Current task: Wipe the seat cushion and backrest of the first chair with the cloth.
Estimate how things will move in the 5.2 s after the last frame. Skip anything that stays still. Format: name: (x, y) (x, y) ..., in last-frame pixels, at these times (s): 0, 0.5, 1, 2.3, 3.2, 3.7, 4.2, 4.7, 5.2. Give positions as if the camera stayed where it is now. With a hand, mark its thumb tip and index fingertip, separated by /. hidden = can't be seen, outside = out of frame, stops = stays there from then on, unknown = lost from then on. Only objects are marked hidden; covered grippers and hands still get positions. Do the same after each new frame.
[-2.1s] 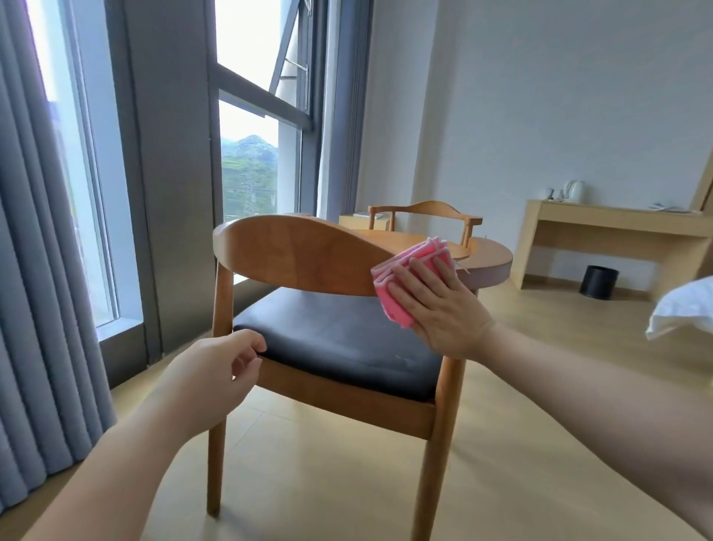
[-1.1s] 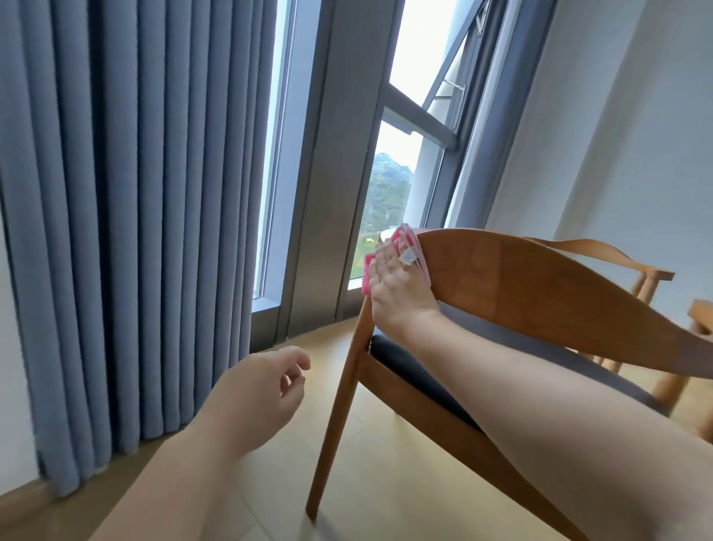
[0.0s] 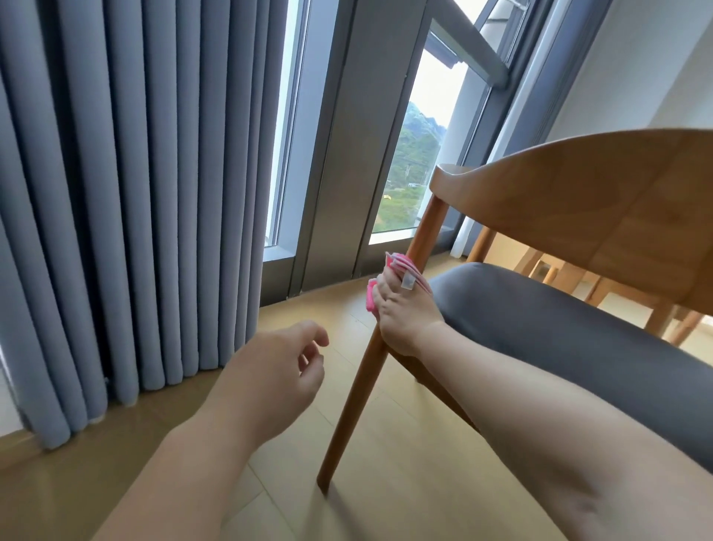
pink cleaning cloth: (396, 281) (385, 311) (416, 221) (434, 367) outside (593, 497) (442, 377) (413, 348) (516, 446)
left hand: (324, 352)/(335, 338) (314, 353)/(323, 340) (319, 348)/(328, 336) (383, 409)/(367, 437) (477, 497)/(450, 521) (428, 450)/(403, 475) (362, 422)/(345, 452) (356, 424)/(340, 454) (440, 460)/(416, 483)
right hand: (385, 318)/(385, 291) (381, 357)/(380, 326) (402, 245)/(400, 222) (434, 410)/(408, 373) outside outside/(549, 502) (434, 416)/(410, 376) (405, 387)/(386, 350) (521, 497)/(484, 448)

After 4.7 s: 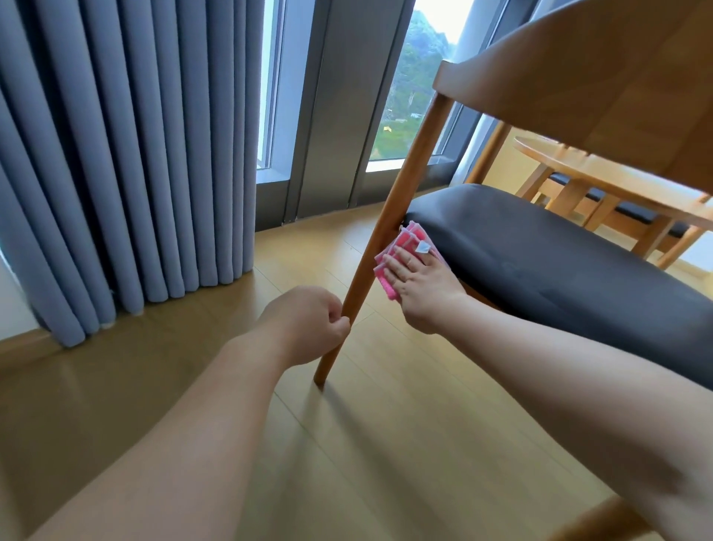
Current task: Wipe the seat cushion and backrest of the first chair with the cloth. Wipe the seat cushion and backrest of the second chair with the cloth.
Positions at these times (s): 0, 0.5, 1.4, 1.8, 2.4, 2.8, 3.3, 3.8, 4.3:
pink cleaning cloth: (405, 257) (492, 338) (697, 467) outside outside hidden hidden outside outside
left hand: (350, 315)/(335, 336) (423, 345)/(401, 361) (522, 379)/(500, 386) (681, 423)/(646, 420) outside unknown
right hand: (397, 291)/(380, 259) (491, 376)/(463, 339) outside/(664, 476) outside outside unknown

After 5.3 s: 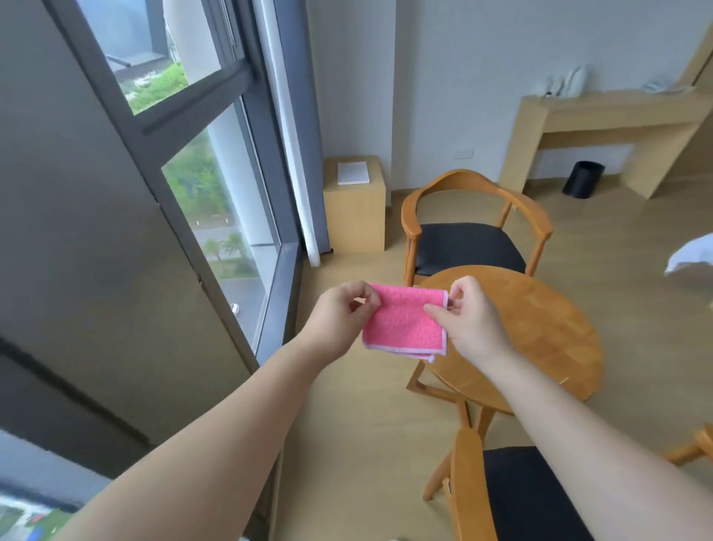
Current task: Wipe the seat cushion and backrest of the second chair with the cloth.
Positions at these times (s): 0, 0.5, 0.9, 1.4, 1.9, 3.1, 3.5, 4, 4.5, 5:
pink cleaning cloth: (404, 321) (504, 259) (634, 325) outside outside outside outside outside outside outside
left hand: (373, 300)/(379, 310) (482, 255)/(493, 235) (596, 300)/(633, 293) (599, 513)/outside outside outside outside outside (439, 535)/outside (437, 527)/outside
right hand: (427, 303)/(448, 303) (528, 256)/(528, 250) (643, 353)/(685, 332) outside outside outside outside outside outside outside

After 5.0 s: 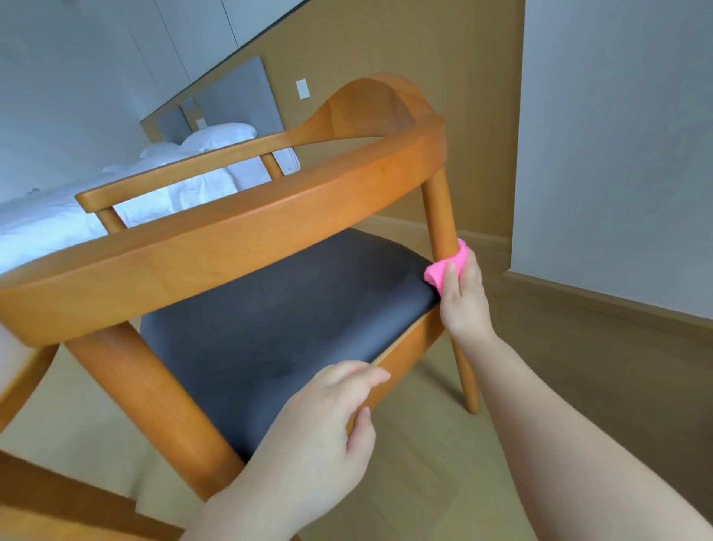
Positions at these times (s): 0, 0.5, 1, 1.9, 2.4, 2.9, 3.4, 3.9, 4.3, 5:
pink cleaning cloth: (447, 269) (457, 295) (412, 346) (307, 449) (377, 378) (429, 325) (341, 411) (298, 461) (265, 493) (251, 478)
left hand: (369, 406)/(398, 370) (370, 443)/(396, 412) (308, 525)/outside outside outside outside outside outside outside outside
right hand: (452, 259)/(458, 239) (458, 290)/(467, 271) (408, 353)/(433, 324) (283, 471)/(325, 422) unknown

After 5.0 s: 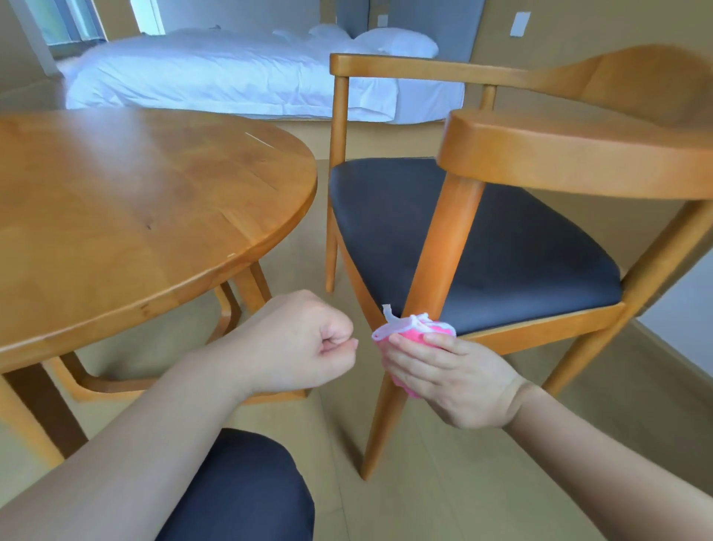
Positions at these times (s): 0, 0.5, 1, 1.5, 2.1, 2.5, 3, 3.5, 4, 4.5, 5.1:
pink cleaning cloth: (413, 344) (450, 227) (419, 329) (451, 356) (680, 338) outside hidden hidden hidden hidden hidden
left hand: (350, 338)/(308, 341) (358, 335)/(312, 344) (364, 342)/(323, 343) (419, 352)/(378, 344) (649, 362)/(624, 361) outside unknown
right hand: (426, 373)/(390, 346) (446, 254)/(415, 221) (427, 369)/(398, 346) (447, 391)/(430, 385) (665, 347)/(648, 338) outside unknown

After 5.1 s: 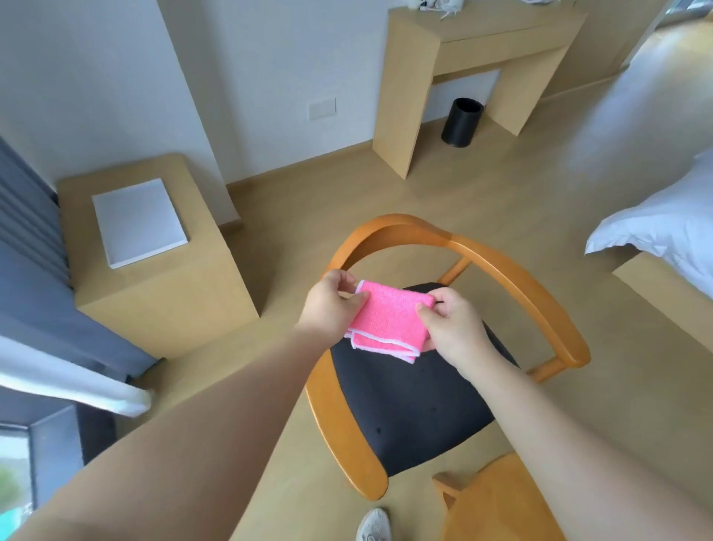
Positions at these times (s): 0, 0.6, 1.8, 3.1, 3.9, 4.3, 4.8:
pink cleaning cloth: (389, 319) (355, 327) (343, 323) (350, 338) (385, 330) (417, 323) (353, 356)
left hand: (362, 285)/(355, 281) (315, 314)/(311, 294) (330, 310)/(329, 322) (332, 309)/(330, 323) (334, 306)/(328, 318) (332, 308)/(327, 318) (325, 301)/(326, 313)
right hand: (419, 303)/(421, 299) (370, 328)/(363, 327) (337, 336)/(334, 321) (337, 354)/(337, 334) (382, 350)/(375, 326) (409, 333)/(414, 313) (342, 376)/(339, 354)

